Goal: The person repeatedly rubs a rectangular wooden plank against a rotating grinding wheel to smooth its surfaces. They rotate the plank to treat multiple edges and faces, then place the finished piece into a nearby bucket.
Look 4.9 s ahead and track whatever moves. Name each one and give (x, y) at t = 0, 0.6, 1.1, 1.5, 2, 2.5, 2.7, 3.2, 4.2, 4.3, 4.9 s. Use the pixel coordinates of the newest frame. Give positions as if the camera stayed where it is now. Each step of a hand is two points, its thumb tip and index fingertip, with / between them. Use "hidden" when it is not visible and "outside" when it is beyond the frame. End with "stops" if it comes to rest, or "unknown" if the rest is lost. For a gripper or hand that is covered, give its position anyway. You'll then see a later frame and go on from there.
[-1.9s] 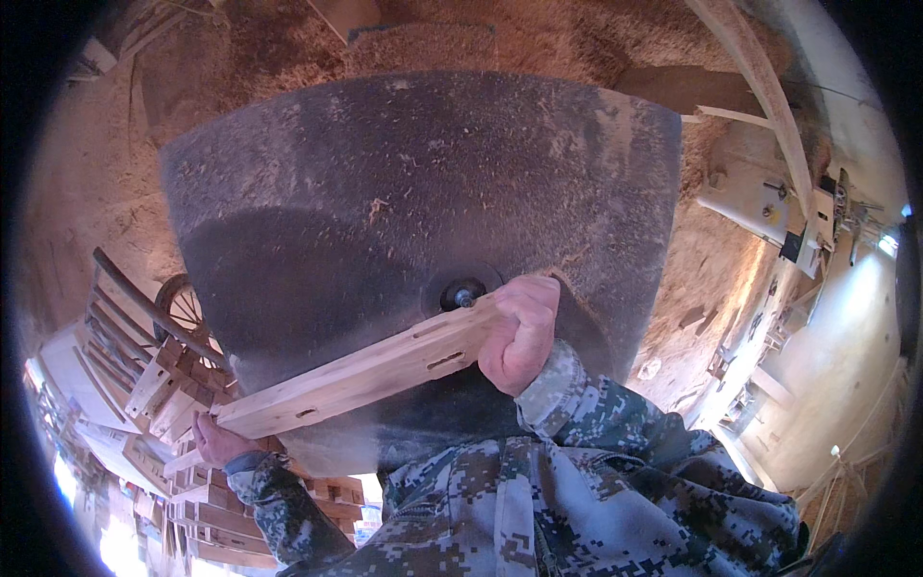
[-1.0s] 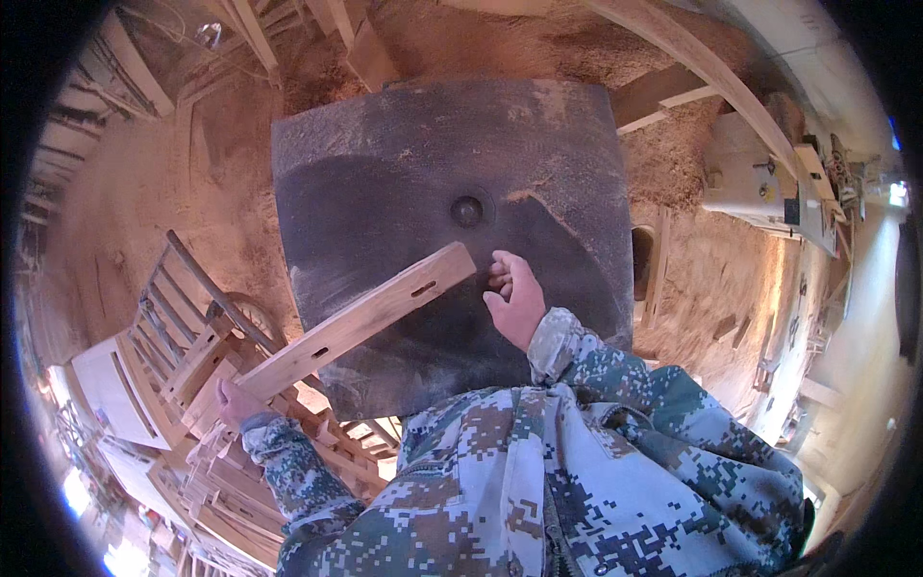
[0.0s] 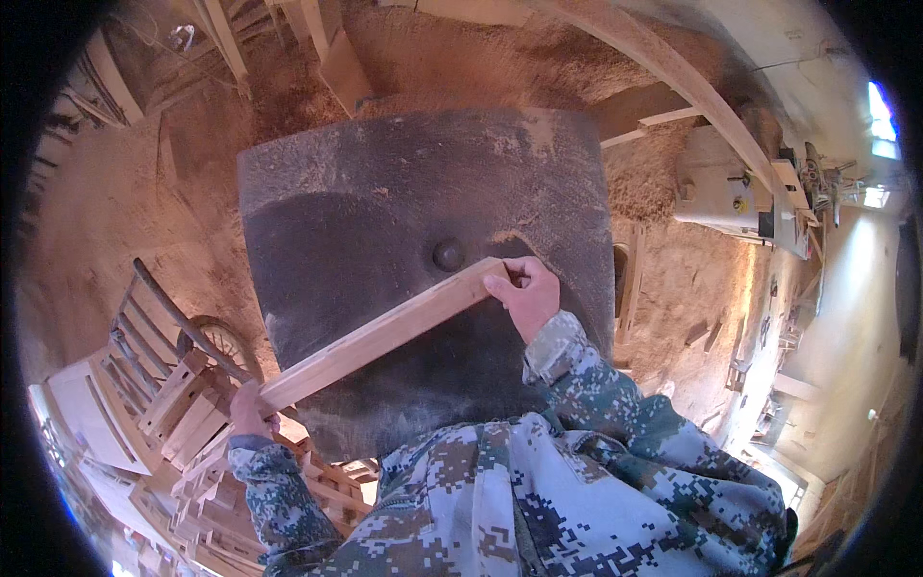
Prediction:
wooden plank with mortise slots: (382, 335) (390, 355) (390, 358) (375, 374) (356, 379) (360, 373) (396, 388) (452, 408) (437, 415) (439, 414) (445, 425)
left hand: (246, 380)/(258, 389) (236, 394)/(244, 389) (232, 396)/(235, 389) (231, 426)/(236, 416) (239, 459)/(235, 438) (266, 490)/(245, 459) (272, 499)/(242, 469) (252, 487)/(251, 443) (406, 521)/(378, 469) (409, 521)/(381, 468) (388, 509)/(387, 454)
right hand: (488, 282)/(499, 268) (493, 292)/(505, 278) (493, 293)/(504, 280) (457, 312)/(467, 291) (431, 349)/(430, 341) (449, 406)/(438, 361) (559, 444)/(535, 397) (626, 483)/(642, 436) (577, 466)/(593, 442) (579, 464)/(596, 443) (589, 474)/(607, 451)

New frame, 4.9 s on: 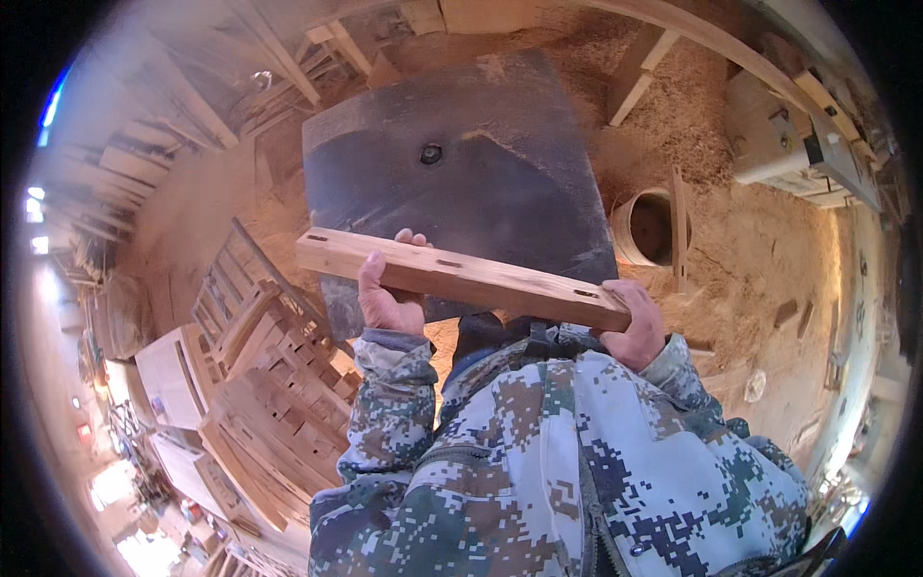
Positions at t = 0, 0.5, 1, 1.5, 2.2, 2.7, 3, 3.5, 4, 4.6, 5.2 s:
wooden plank with mortise slots: (464, 278) (511, 247) (548, 234) (614, 233) (600, 237) stops
wooden plank with mortise slots: (238, 475) (238, 475) (238, 475) (238, 475) (238, 475) (238, 475) (238, 475) (217, 458) (233, 456) (243, 434) (380, 317)
left hand: (374, 253)/(392, 235) (457, 222)/(470, 172) (543, 245)/(555, 204) (533, 291)/(540, 278) (541, 280)/(547, 271) (351, 356)/(342, 347) (252, 457)/(237, 465) (236, 461)/(219, 463) (242, 458)/(224, 455) (256, 442)/(240, 427) (359, 382)/(361, 362)
right hand: (604, 330)/(611, 288) (596, 366)/(616, 328) (540, 347)/(571, 319) (623, 275)/(641, 266) (608, 295)/(615, 288) (574, 294)/(572, 285) (506, 320)/(504, 310) (500, 337)/(498, 323) (512, 331)/(509, 318) (351, 398)/(327, 386) (416, 327)/(398, 299)

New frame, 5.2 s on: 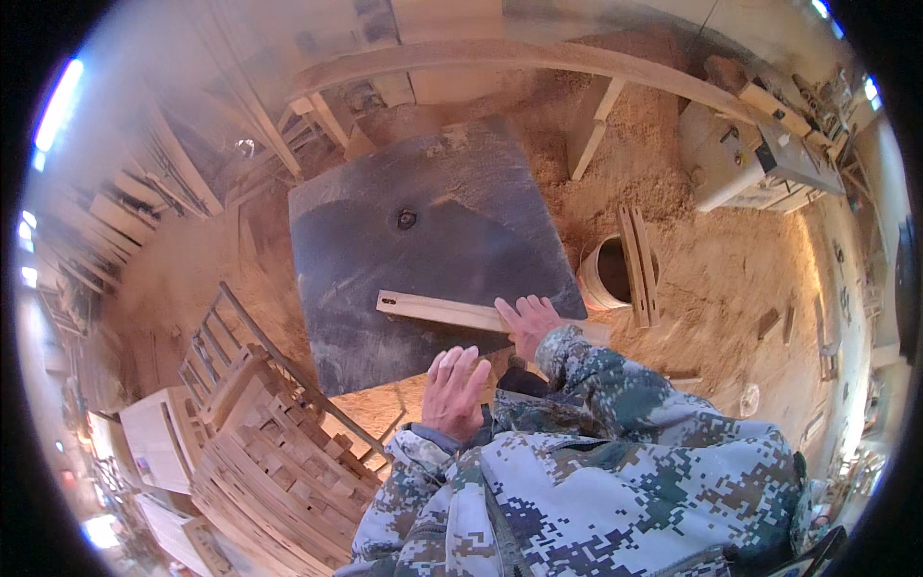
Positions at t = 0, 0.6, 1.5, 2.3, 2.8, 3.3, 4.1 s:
wooden plank with mortise slots: (490, 319) (535, 231) (541, 275) (497, 259) (484, 263) (475, 272) (487, 260)
left hand: (475, 391)/(486, 363) (498, 347)/(488, 311) (529, 281)/(542, 256) (509, 242)/(501, 246) (499, 246)/(489, 251) (485, 255)/(479, 257) (500, 245)/(492, 248)
right hand: (518, 333)/(501, 303) (529, 253)/(528, 240) (580, 331)/(588, 289) (554, 329)/(556, 288) (542, 332)/(544, 292) (535, 344)/(541, 301) (550, 327)/(547, 298)

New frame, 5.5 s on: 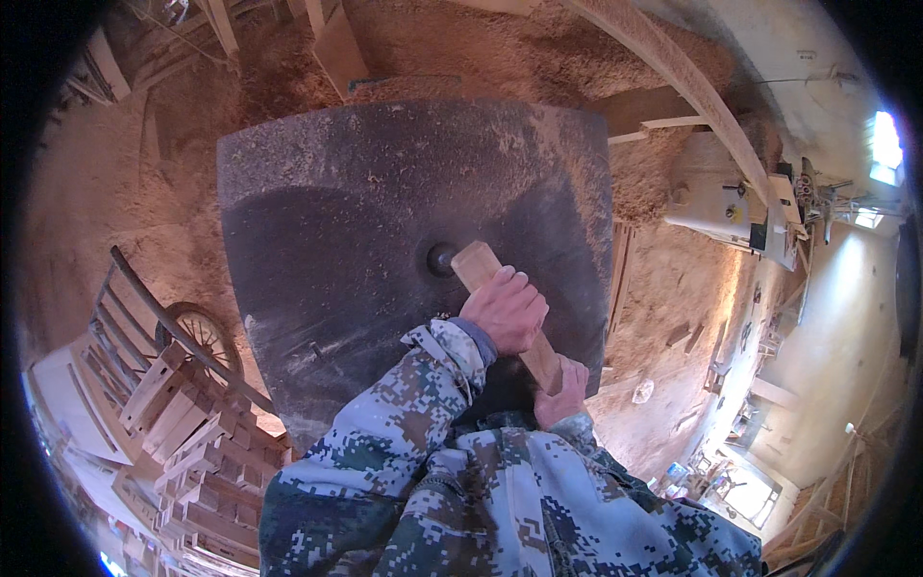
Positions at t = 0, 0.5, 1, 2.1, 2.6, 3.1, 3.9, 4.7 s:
wooden plank with mortise slots: (516, 320) (502, 344) (517, 322) (519, 328) (503, 355) (502, 357) (494, 339) (393, 290)
left hand: (539, 314)/(532, 313) (514, 328)/(514, 324) (539, 313)/(533, 314) (546, 345)/(549, 331) (479, 358)/(488, 337) (413, 289)/(402, 264) (379, 262)/(362, 229) (195, 230)/(172, 214)
right hand: (539, 382)/(557, 355) (527, 393)/(545, 361) (546, 386)/(562, 358) (551, 399)/(571, 363) (564, 411)/(584, 385) (552, 418)/(574, 394) (555, 403)/(573, 377) (519, 313)/(534, 289)

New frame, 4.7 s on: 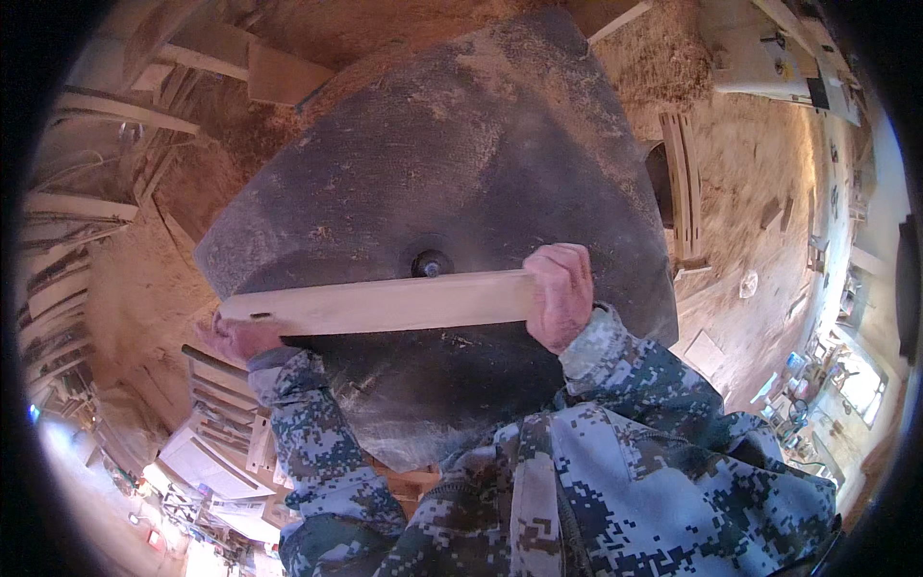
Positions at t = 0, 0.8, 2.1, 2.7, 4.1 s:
wooden plank with mortise slots: (392, 304) (393, 342) (524, 347) (526, 331) (524, 322)
left hand: (222, 318)/(201, 314) (257, 349)/(234, 347) (384, 309)/(351, 287) (366, 317)/(327, 303) (356, 293)/(311, 301)
right hand: (529, 288)/(527, 263) (528, 355)/(511, 323) (634, 394)/(633, 365) (648, 358)/(646, 332) (666, 319)/(658, 302)

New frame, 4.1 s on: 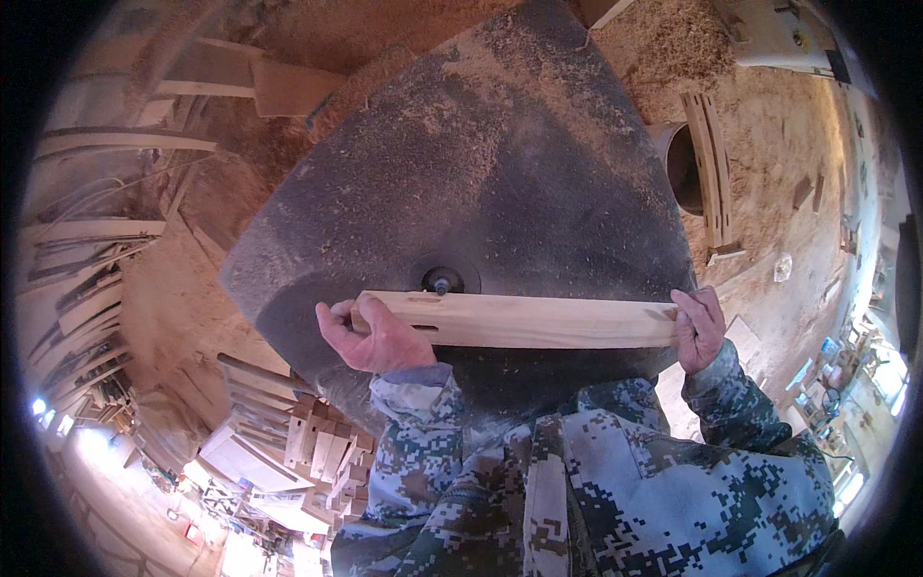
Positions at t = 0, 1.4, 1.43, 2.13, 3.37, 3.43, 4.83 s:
wooden plank with mortise slots: (525, 322) (446, 351) (447, 350) (434, 376) (482, 350) (494, 343) (548, 348)
left hand: (359, 298)/(321, 307) (284, 397)/(273, 405) (286, 400)/(276, 408) (332, 418)/(310, 427) (340, 351)/(322, 354) (360, 334)/(331, 339) (419, 306)/(397, 290)
right hand: (683, 313)/(674, 294) (574, 271)/(557, 237) (573, 272)/(554, 238) (523, 296)/(475, 273) (615, 354)/(611, 326) (632, 351)/(632, 318) (652, 392)/(660, 366)

